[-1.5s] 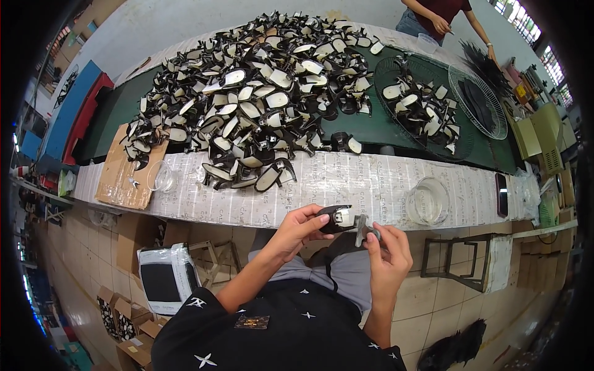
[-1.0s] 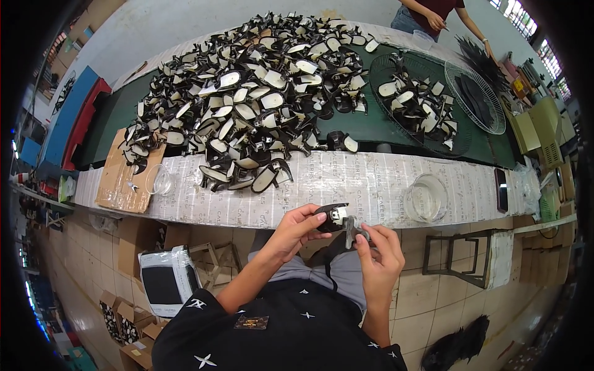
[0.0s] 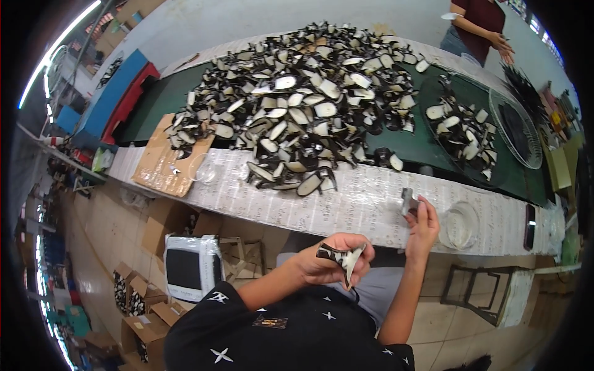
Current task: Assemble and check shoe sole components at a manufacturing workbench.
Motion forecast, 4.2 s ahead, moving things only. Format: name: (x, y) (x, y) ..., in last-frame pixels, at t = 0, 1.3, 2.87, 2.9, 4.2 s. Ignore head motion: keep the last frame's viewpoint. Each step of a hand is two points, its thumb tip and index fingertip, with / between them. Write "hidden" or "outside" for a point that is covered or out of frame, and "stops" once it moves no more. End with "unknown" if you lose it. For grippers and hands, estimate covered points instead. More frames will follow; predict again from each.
small grey metal gauge tool: (408, 202) (396, 204) (412, 205) (412, 205) (397, 243)
black and white shoe heel: hidden hidden (378, 208) (377, 207) (372, 224)
left hand: (336, 261)/(368, 252) (345, 94)/(333, 81) (373, 215)/(374, 199) (373, 211)/(373, 193) (361, 223)/(369, 211)
right hand: (423, 205)/(420, 197) (407, 207)/(404, 200) (427, 209)/(423, 201) (427, 209)/(423, 201) (410, 252)/(411, 243)

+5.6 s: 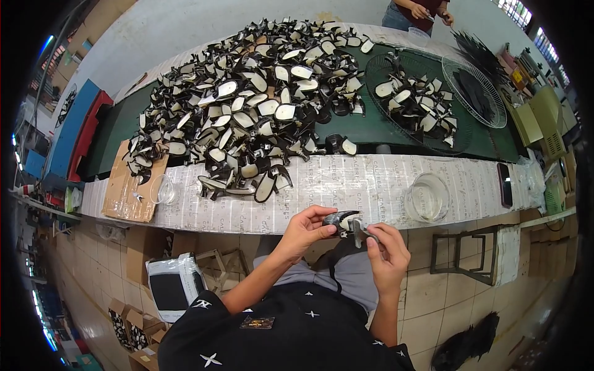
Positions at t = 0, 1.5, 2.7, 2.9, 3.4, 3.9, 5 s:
small grey metal gauge tool: (359, 234) (348, 229) (350, 235) (349, 234) (368, 230) (360, 232) (356, 237)
left hand: (333, 228)/(335, 211) (332, 230)/(334, 213) (326, 222)/(329, 213) (329, 223)/(331, 214) (323, 218)/(327, 212) (330, 227)/(331, 214) (331, 228)/(334, 215)
right hand: (370, 238)/(373, 228) (356, 238)/(359, 225) (360, 238)/(360, 226) (359, 237)/(360, 226) (376, 235)/(379, 223) (368, 236)/(370, 223) (366, 239)/(368, 227)

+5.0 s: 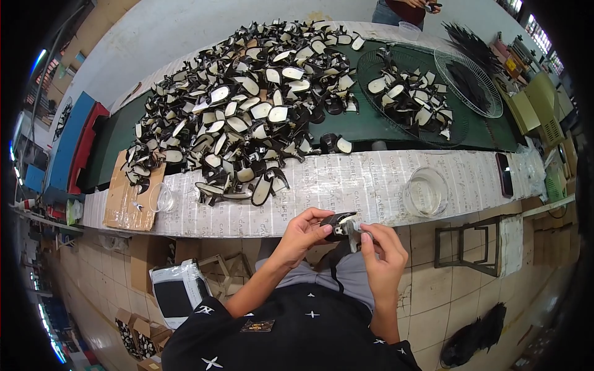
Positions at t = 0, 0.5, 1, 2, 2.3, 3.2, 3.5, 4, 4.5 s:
small grey metal gauge tool: (355, 236) (378, 223) (366, 183) (354, 184) (354, 185) (354, 187) (358, 182) (368, 180) (369, 181)
black and white shoe heel: (339, 225) (341, 227) (337, 252) hidden hidden hidden hidden hidden hidden
black and white shoe heel: hidden hidden hidden hidden (262, 101) (317, 180) (316, 202) stops
left hand: (330, 227)/(332, 215) (329, 228)/(333, 216) (331, 243)/(357, 228) (282, 122)/(269, 109) (274, 98)/(266, 107) (308, 171)/(319, 170) (318, 193)/(324, 194) (312, 193)/(322, 190) (307, 198)/(318, 191)
right hand: (365, 237)/(366, 225) (397, 221)/(389, 212) (380, 182)/(374, 176) (365, 184)/(361, 178) (365, 184)/(361, 178) (366, 185)/(362, 178) (368, 184)/(367, 176) (373, 187)/(374, 176) (375, 185)/(377, 174)

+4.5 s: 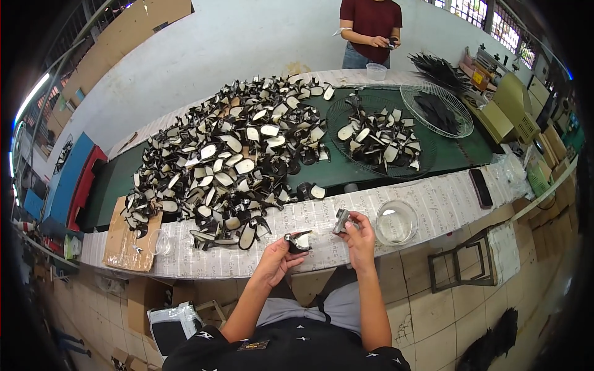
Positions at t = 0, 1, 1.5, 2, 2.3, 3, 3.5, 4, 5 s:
small grey metal gauge tool: (343, 221) (330, 258) (320, 264) (329, 271) (328, 264) (334, 256) (336, 264) (323, 266) (335, 262)
black and white shoe heel: (298, 242) (315, 251) (312, 256) (314, 258) (314, 258) (317, 259) (312, 258) stops
left hand: (287, 241)/(298, 234) (303, 253)/(309, 248) (304, 258)/(309, 251) (303, 260)/(308, 253) (305, 261)/(307, 256) (309, 263)/(309, 258) (301, 258)/(304, 258) stops
right hand: (348, 223)/(349, 213) (334, 267)/(336, 255) (326, 271)/(325, 258) (334, 273)/(333, 260) (334, 269)/(333, 257) (338, 263)/(336, 252) (342, 268)/(345, 255) (326, 272)/(328, 258) (337, 269)/(338, 256)

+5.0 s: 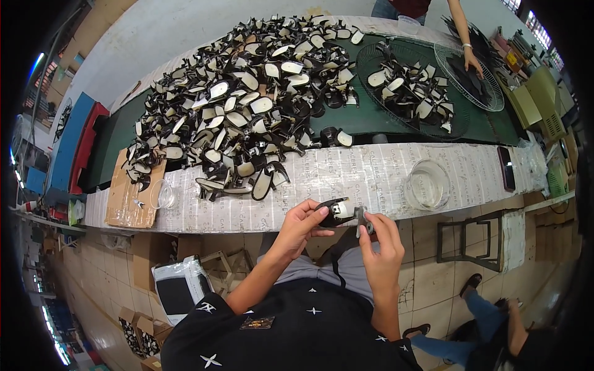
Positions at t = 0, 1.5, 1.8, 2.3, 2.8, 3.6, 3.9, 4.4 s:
small grey metal gauge tool: (362, 222) (369, 175) (360, 176) (358, 175) (360, 175) (364, 175) (367, 172) (373, 170)
black and white shoe heel: (334, 211) (303, 236) (393, 88) hidden hidden hidden hidden hidden
left hand: (324, 208)/(327, 211) (289, 217)/(315, 214) (397, 113)/(393, 71) (259, 94)/(236, 82) (251, 104)/(248, 98) (342, 189)/(342, 176) (337, 187)/(340, 175) (334, 182)/(338, 175)
right hand: (363, 230)/(367, 215) (376, 176)/(375, 166) (367, 177)/(366, 167) (363, 177)/(362, 168) (366, 177)/(364, 168) (370, 177)/(369, 168) (374, 173)/(372, 165) (381, 169)/(377, 161)

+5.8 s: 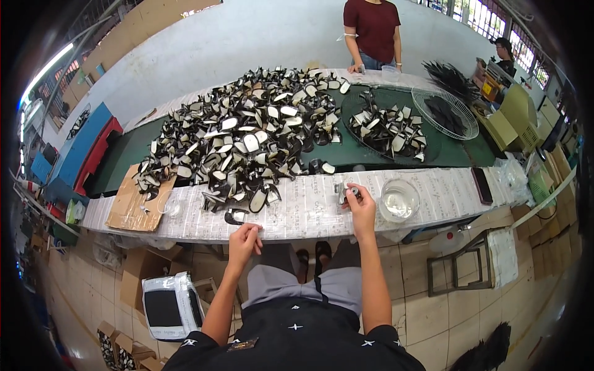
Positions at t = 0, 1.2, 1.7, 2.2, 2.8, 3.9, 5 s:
left hand: (256, 228)/(261, 230) (258, 224)/(264, 226) (257, 225)/(263, 228) (256, 227)/(262, 229) (348, 231)/(353, 223) (336, 245)/(345, 241) (311, 226)/(313, 213)

